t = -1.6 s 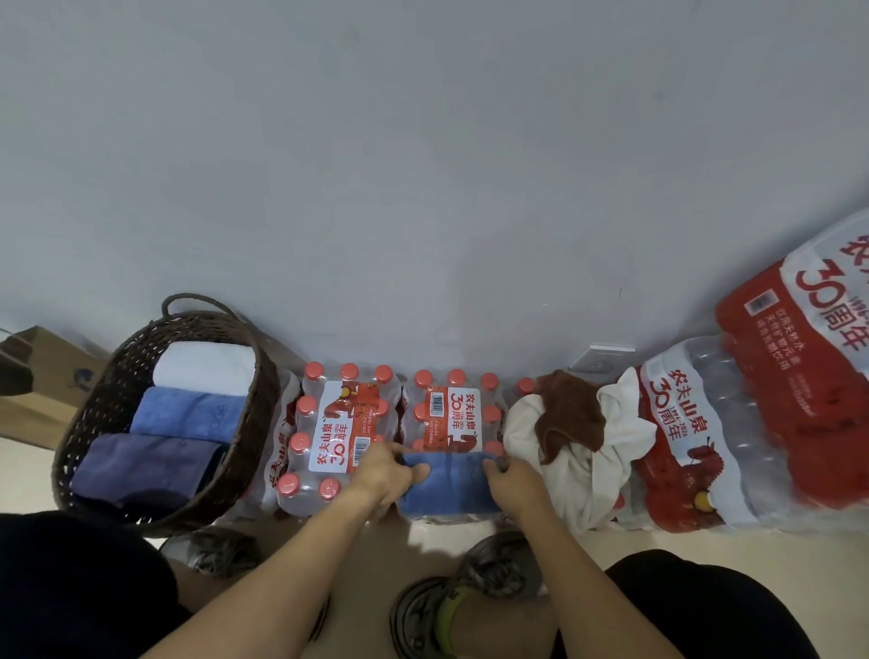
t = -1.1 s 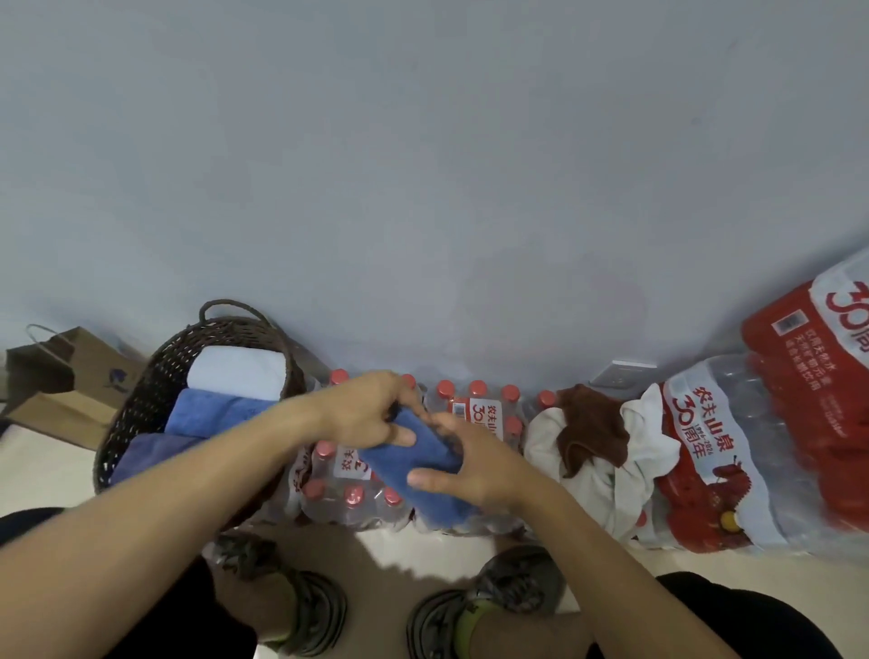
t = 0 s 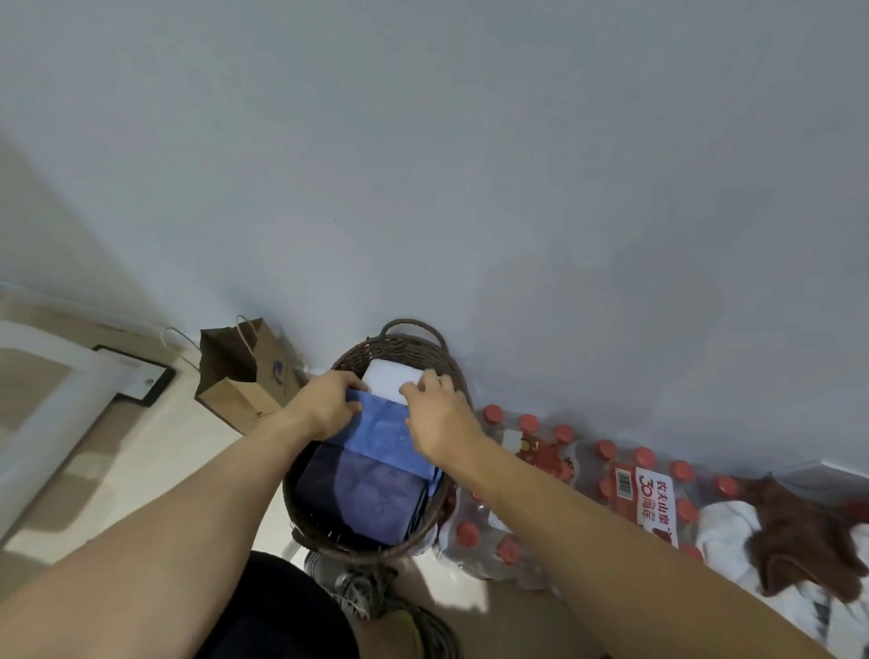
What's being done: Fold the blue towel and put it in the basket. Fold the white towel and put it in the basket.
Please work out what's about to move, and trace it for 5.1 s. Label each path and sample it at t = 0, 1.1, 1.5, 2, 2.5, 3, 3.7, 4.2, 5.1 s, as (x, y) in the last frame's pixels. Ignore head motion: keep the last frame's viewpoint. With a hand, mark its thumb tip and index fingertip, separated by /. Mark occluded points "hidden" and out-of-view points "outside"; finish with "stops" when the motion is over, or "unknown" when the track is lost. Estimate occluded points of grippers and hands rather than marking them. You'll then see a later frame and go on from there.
white towel: (760, 577) (733, 602) (716, 604) (697, 590) (816, 580) (707, 553) (562, 491) (603, 486) (535, 423)
brown towel: (804, 541) (804, 541) (809, 531) (799, 527) outside (856, 574) stops
left hand: (353, 402)/(363, 389) (751, 600)/(738, 601) (844, 595)/(831, 529) (785, 500)/(775, 506) outside outside (671, 458)/(642, 435) (671, 458)/(647, 451) (590, 310)/(568, 356)
right hand: (414, 418)/(410, 397) (836, 595)/(840, 559) (838, 579)/(833, 555) (859, 616)/(864, 587) outside outside (691, 442)/(654, 442) (729, 428)/(705, 434) (606, 522)/(607, 517)

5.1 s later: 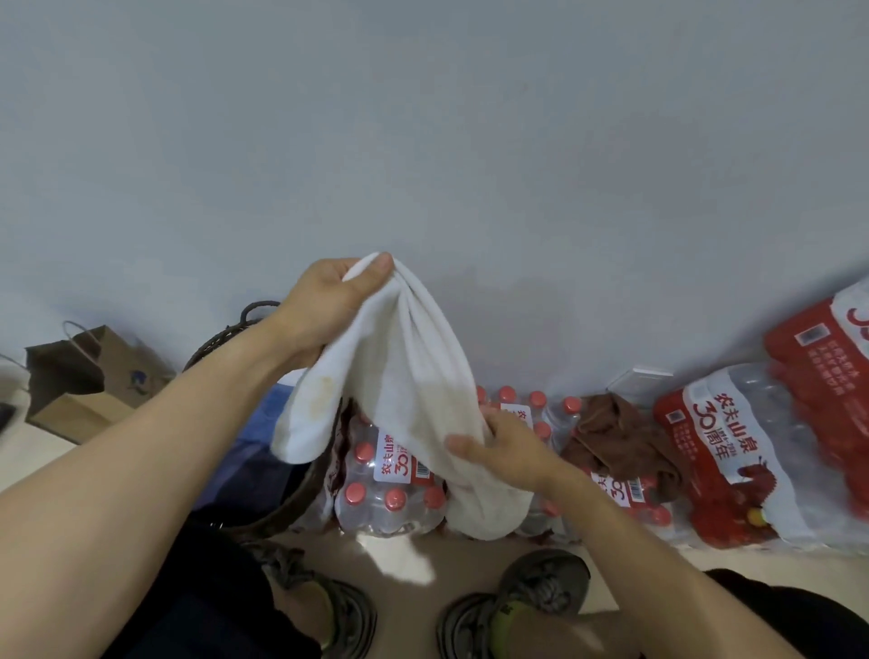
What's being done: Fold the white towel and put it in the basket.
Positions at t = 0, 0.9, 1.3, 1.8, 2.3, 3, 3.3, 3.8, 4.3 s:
white towel: (407, 380) (423, 430) (417, 397) (498, 447) (473, 513) (477, 458) (491, 459) (452, 465) (455, 455)
left hand: (389, 255)/(385, 300) (453, 371)/(437, 381) (421, 329)/(403, 349) (476, 458)/(467, 452) (504, 450)/(493, 439) (452, 387)/(431, 379) (447, 417)/(467, 368) (381, 428)/(384, 401) (386, 406)/(382, 382)
right hand: (445, 438)/(454, 438) (453, 413)/(461, 393) (492, 405)/(477, 394) (511, 371)/(507, 384) (485, 422)/(493, 433) (545, 489)/(547, 478) (610, 433)/(595, 423) (532, 401)/(527, 403) (533, 392)/(536, 400)

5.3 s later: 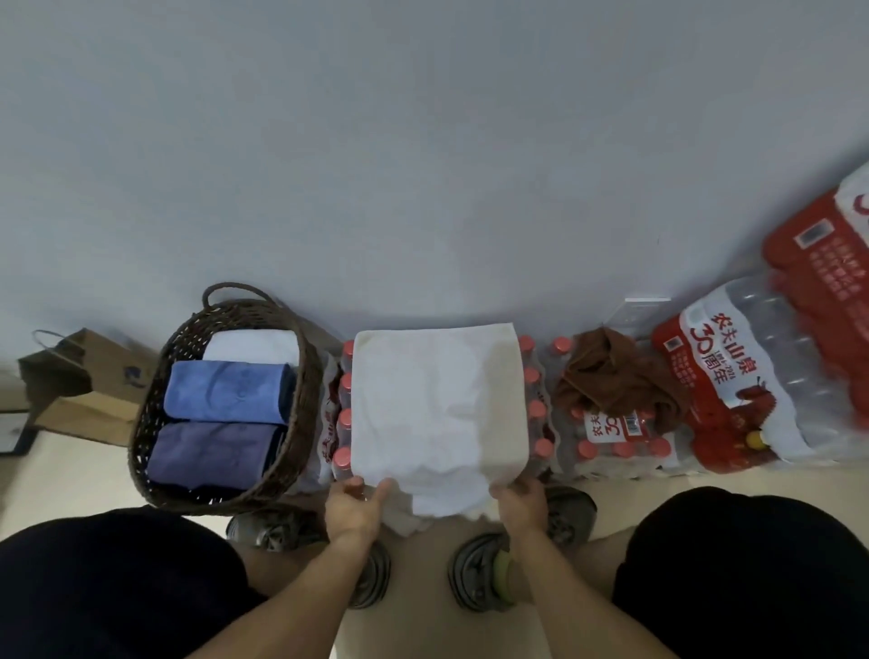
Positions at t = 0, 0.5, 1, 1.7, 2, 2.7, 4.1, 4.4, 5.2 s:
white towel: (437, 419) (438, 422) (441, 426) (449, 418) (452, 419) (449, 411) (445, 412) (446, 411) (450, 436)
left hand: (391, 483)/(366, 491) (370, 473)/(359, 480) (370, 473)/(359, 484) (367, 423)/(360, 444) (364, 387)/(342, 377) (397, 477)/(391, 489) (446, 469)/(444, 441) (443, 451)/(439, 463) (410, 411)/(407, 426)
right hand: (490, 491)/(500, 478) (501, 473)/(505, 478) (510, 467)/(521, 472) (537, 428)/(558, 448) (535, 375)/(558, 363) (483, 468)/(481, 441) (452, 462)/(442, 454) (452, 462)/(439, 473) (524, 489)/(514, 497)

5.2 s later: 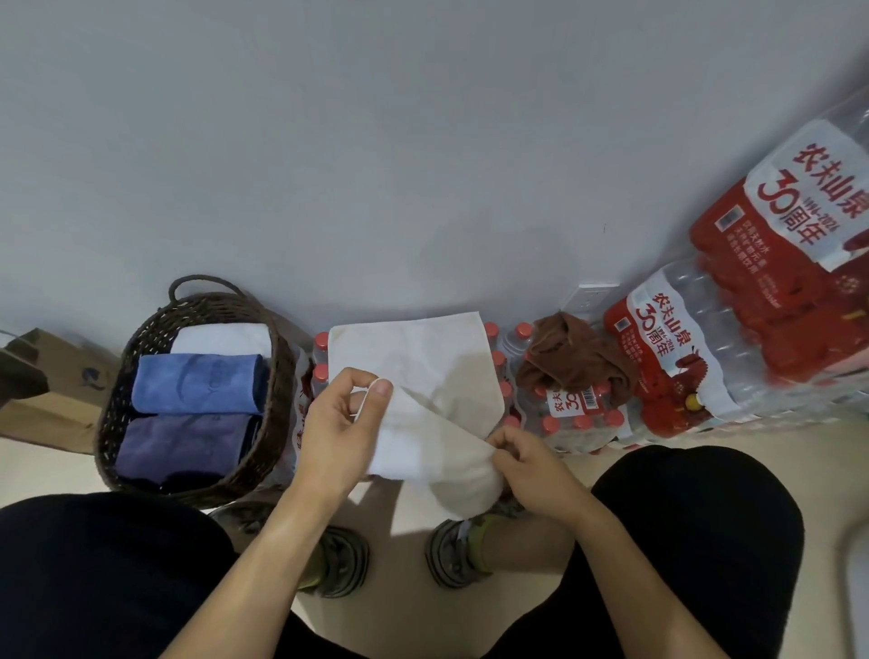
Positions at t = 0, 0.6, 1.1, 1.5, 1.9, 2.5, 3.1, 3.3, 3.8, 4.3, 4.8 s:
white towel: (424, 408) (433, 418) (438, 399) (417, 387) (415, 393) (416, 395) (422, 401) (424, 410) (427, 405) (424, 390) (420, 403)
left hand: (385, 382)/(384, 397) (365, 373)/(365, 389) (327, 356)/(329, 367) (322, 323)/(320, 330) (327, 334)/(325, 341) (340, 329)/(337, 333) (340, 358)/(337, 373) (334, 357)/(331, 373) (350, 344)/(341, 350) (343, 353)/(334, 351) (360, 472)/(344, 480)
right hand: (494, 454)/(485, 462) (527, 453)/(525, 463) (563, 337)/(543, 342) (486, 308)/(484, 311) (478, 314)/(480, 326) (469, 324)/(477, 329) (496, 336)/(502, 346) (500, 344)/(503, 354) (487, 331)/(495, 342) (357, 354)/(358, 346) (366, 363)/(342, 355)

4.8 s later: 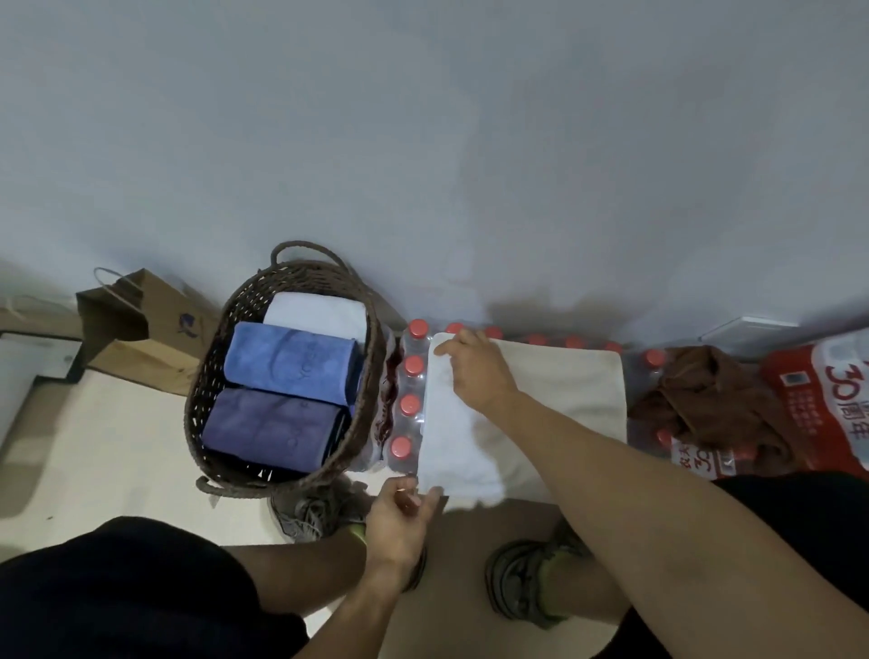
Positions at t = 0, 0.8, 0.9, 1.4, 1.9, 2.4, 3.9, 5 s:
white towel: (516, 424) (509, 431) (518, 422) (524, 421) (532, 422) (536, 432) (524, 452) (546, 416)
left hand: (442, 491)/(423, 495) (406, 501)/(388, 497) (431, 446)/(427, 444) (493, 387)/(479, 351) (598, 405)/(603, 370) (596, 405)/(602, 369) (580, 409)/(578, 415) (466, 458)/(443, 423)
right hand: (462, 365)/(437, 350) (453, 370)/(444, 334) (486, 356)/(482, 322) (593, 430)/(624, 416) (600, 430)/(617, 453) (594, 535)/(588, 512) (581, 394)/(589, 377) (656, 389)/(624, 398)

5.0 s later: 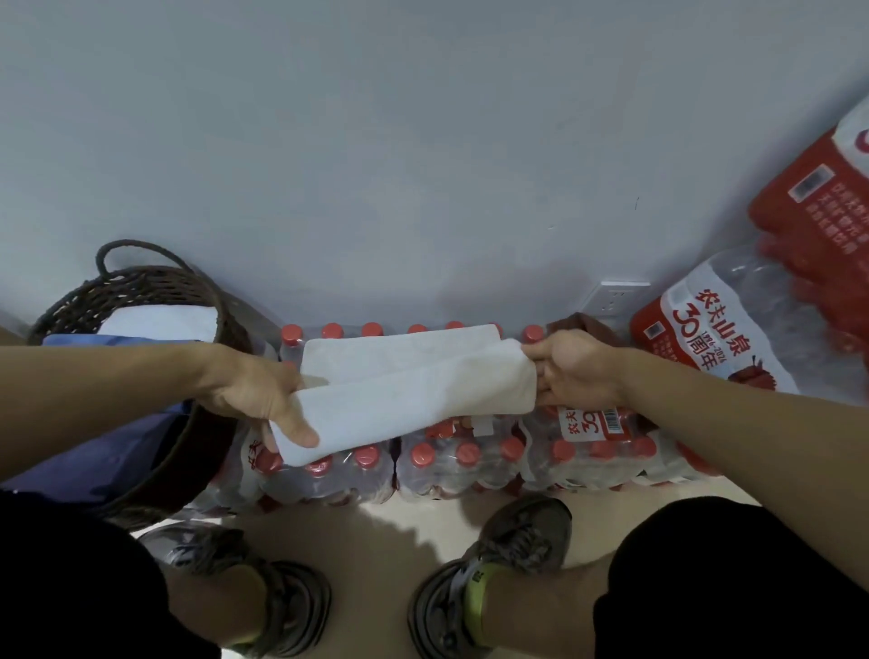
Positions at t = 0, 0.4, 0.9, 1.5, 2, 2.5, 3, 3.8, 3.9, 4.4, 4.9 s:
white towel: (410, 389) (418, 411) (417, 414) (417, 412) (428, 412) (479, 404) (466, 401) (427, 408) (423, 408) (421, 412) (437, 444)
left hand: (325, 447)/(312, 422) (325, 385)/(318, 400) (310, 386)/(306, 395) (353, 397)/(345, 383) (450, 430)/(429, 386) (470, 397)/(454, 358) (462, 384)/(460, 353) (398, 412)/(402, 386) (392, 412)/(395, 387) (404, 441)/(376, 439) (431, 392)/(444, 379)
right hand: (521, 349)/(497, 364) (531, 383)/(517, 391) (519, 370)/(509, 372) (496, 409)/(520, 412) (507, 378)/(506, 379) (562, 381)/(566, 373) (517, 355)/(514, 348) (435, 421)/(421, 377) (427, 428)/(413, 380) (416, 442)/(394, 385) (447, 434)/(431, 389)

